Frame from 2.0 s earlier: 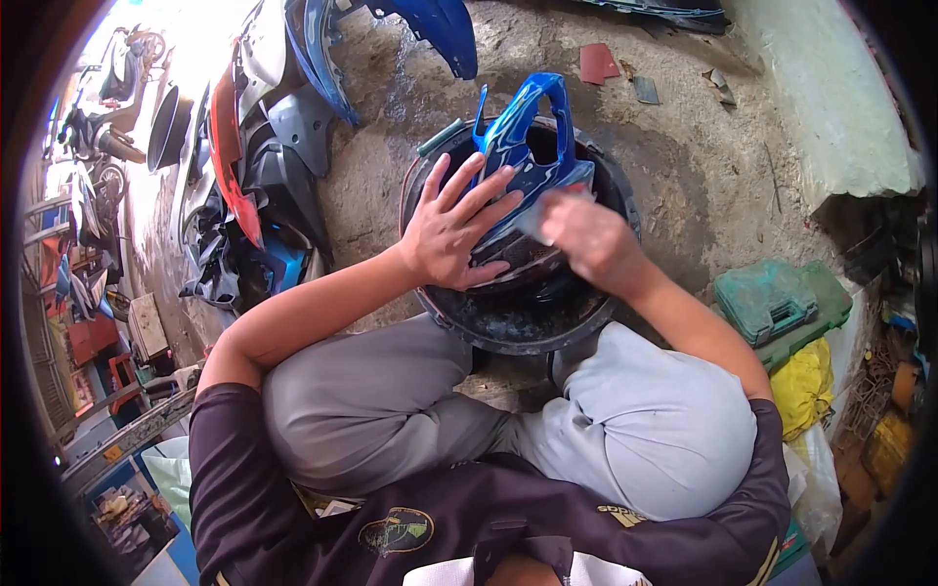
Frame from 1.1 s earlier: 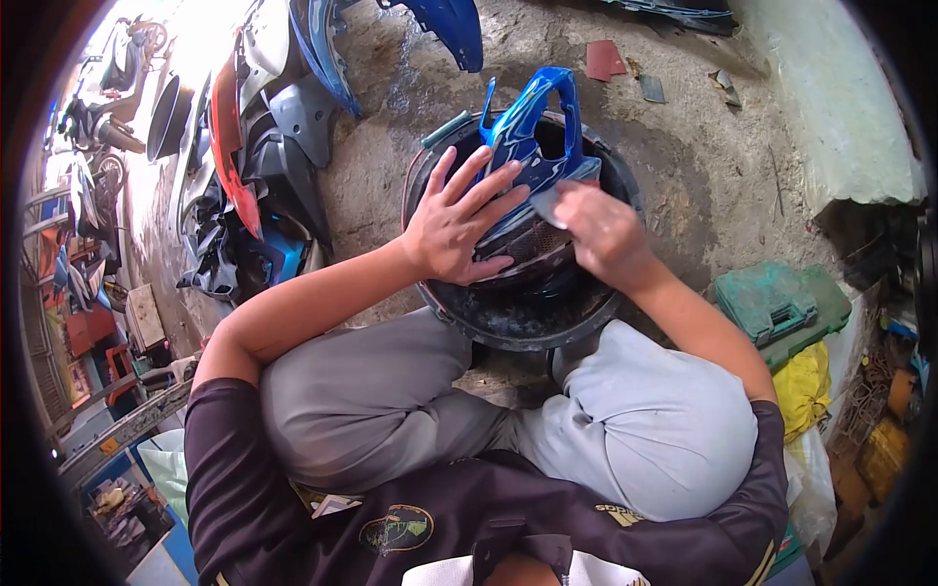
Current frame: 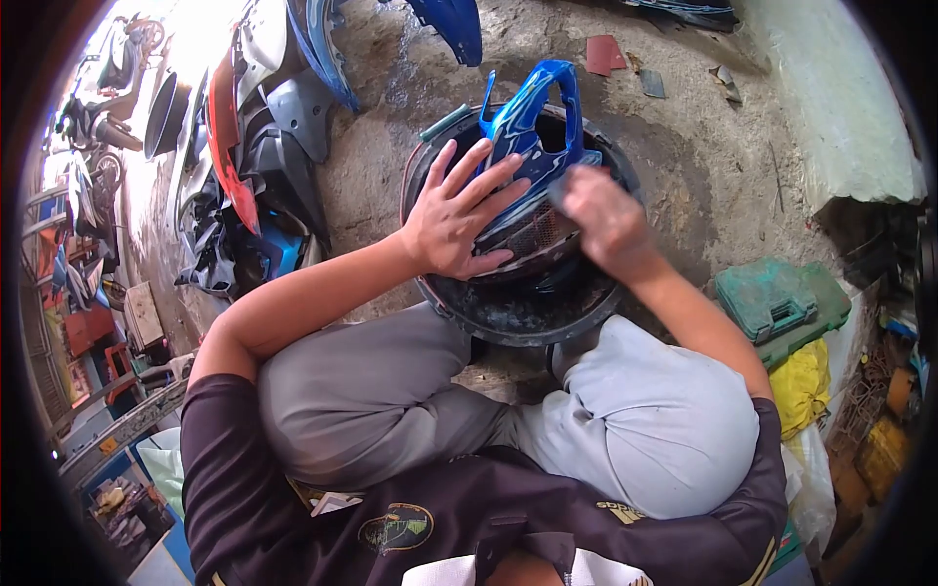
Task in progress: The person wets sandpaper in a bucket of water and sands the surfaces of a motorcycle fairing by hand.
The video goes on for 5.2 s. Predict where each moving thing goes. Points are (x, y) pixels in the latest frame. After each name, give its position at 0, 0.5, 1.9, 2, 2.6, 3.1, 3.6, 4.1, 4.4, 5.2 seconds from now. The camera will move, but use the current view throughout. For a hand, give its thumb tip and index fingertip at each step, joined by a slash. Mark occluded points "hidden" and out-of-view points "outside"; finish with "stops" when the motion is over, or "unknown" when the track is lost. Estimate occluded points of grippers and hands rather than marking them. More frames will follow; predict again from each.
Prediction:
small piece of sandpaper: (561, 190) (576, 182) (589, 191) (596, 187) (605, 164) (589, 171) (585, 171) (578, 178) (587, 171) (551, 206)
right hand: (582, 210)/(569, 198) (590, 199)/(578, 180) (589, 205)/(591, 191) (589, 188)/(600, 182) (599, 181)/(601, 143) (584, 194)/(580, 162) (591, 193)/(585, 162) (588, 191)/(577, 167) (597, 189)/(590, 163) (579, 211)/(564, 195)

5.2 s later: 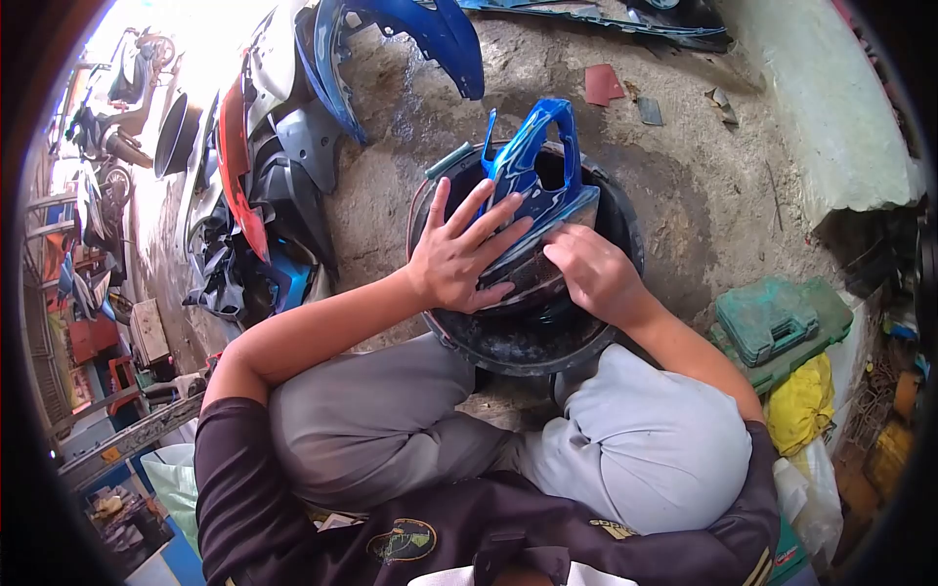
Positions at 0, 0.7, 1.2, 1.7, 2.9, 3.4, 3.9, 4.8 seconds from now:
small piece of sandpaper: (550, 242) (591, 192) (550, 233) (565, 216) (580, 202) (572, 210) (548, 234) (538, 242)
right hand: (576, 245)/(561, 231) (599, 213)/(594, 194) (569, 246)/(561, 242) (576, 232)/(570, 228) (591, 219)/(586, 212) (583, 235)/(576, 226) (566, 251)/(554, 244) (560, 262)/(550, 257)

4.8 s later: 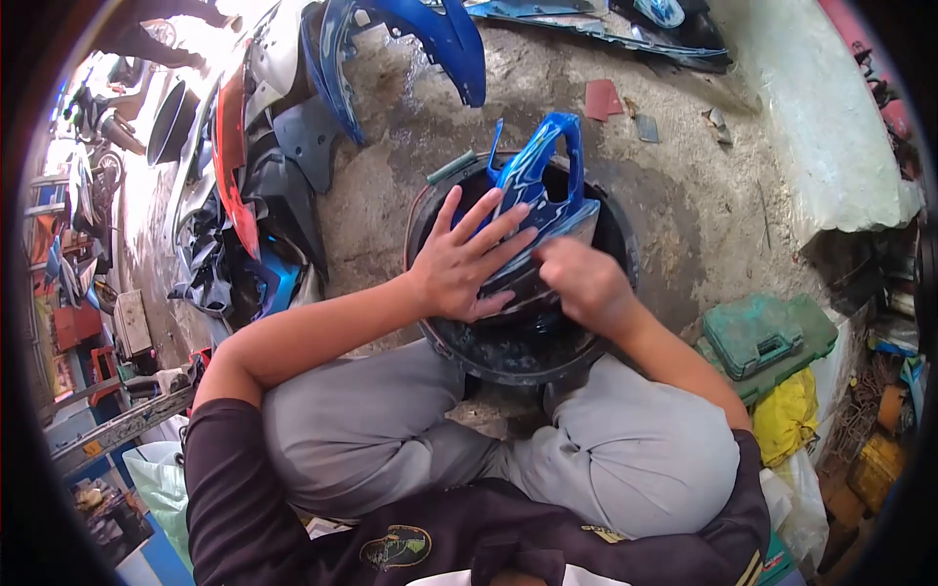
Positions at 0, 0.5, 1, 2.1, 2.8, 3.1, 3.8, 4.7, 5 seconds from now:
small piece of sandpaper: (539, 253) (561, 229) (584, 210) (557, 237) (541, 257) (542, 254) (544, 246) (559, 230) (559, 229)
right hand: (559, 274)/(550, 269) (577, 245)/(571, 239) (594, 231)/(586, 219) (575, 263)/(561, 252) (562, 280)/(549, 265) (560, 284)/(545, 273) (563, 272)/(552, 263) (574, 254)/(563, 245) (573, 248)/(561, 238)

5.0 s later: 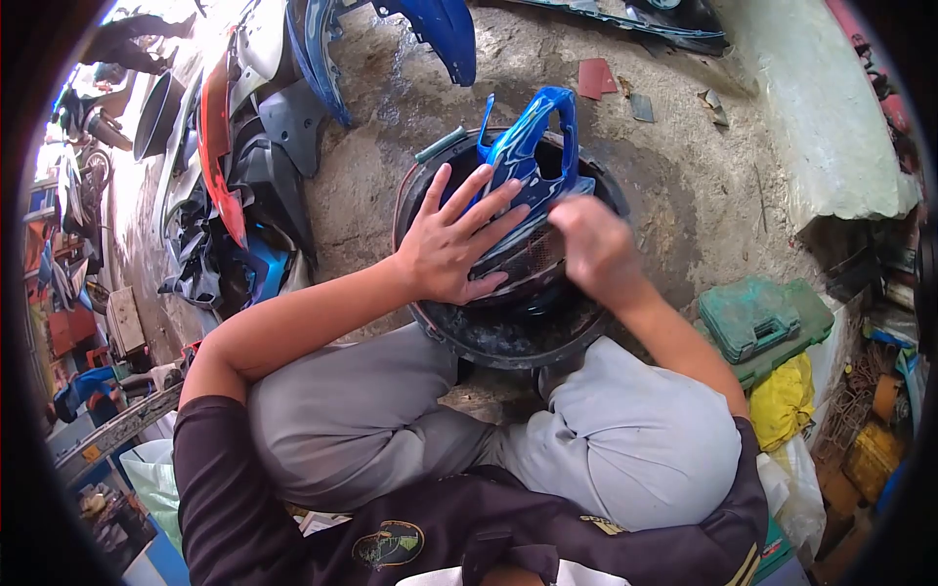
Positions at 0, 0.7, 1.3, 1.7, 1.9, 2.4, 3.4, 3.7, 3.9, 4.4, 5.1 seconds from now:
small piece of sandpaper: (554, 207) (538, 226) (544, 226) (569, 196) (547, 218) (555, 213) (553, 230) (543, 240) (567, 206) (580, 193) (560, 209)
right hand: (569, 227)/(557, 215) (561, 242)/(538, 224) (570, 236)/(548, 220) (579, 223)/(564, 200) (571, 234)/(549, 216) (575, 237)/(554, 219) (574, 244)/(557, 230) (558, 262)/(544, 254) (573, 238)/(564, 223) (579, 227)/(575, 212) (573, 237)/(565, 232)

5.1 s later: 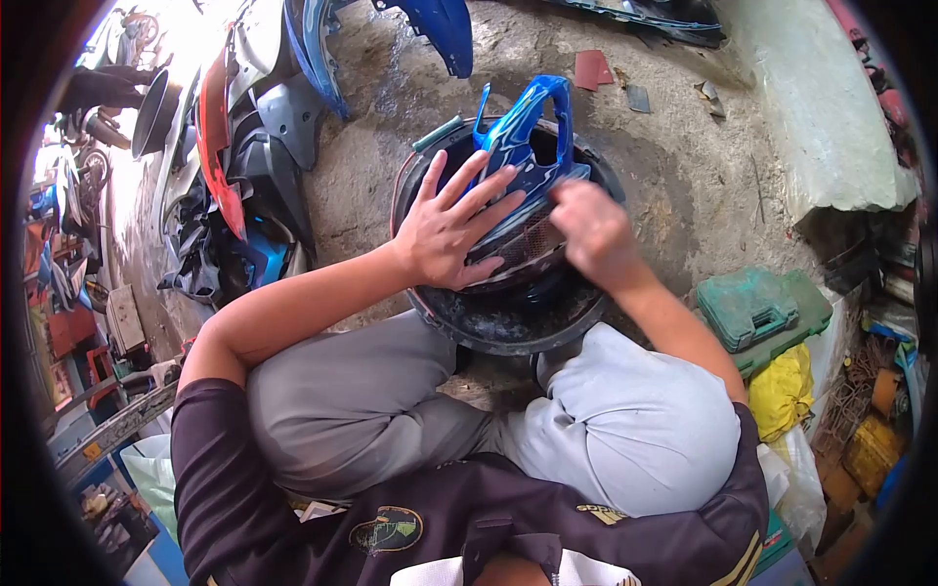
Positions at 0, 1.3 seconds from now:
small piece of sandpaper: (555, 195) (584, 176)
right hand: (569, 222)/(561, 217) (594, 196)/(588, 192)

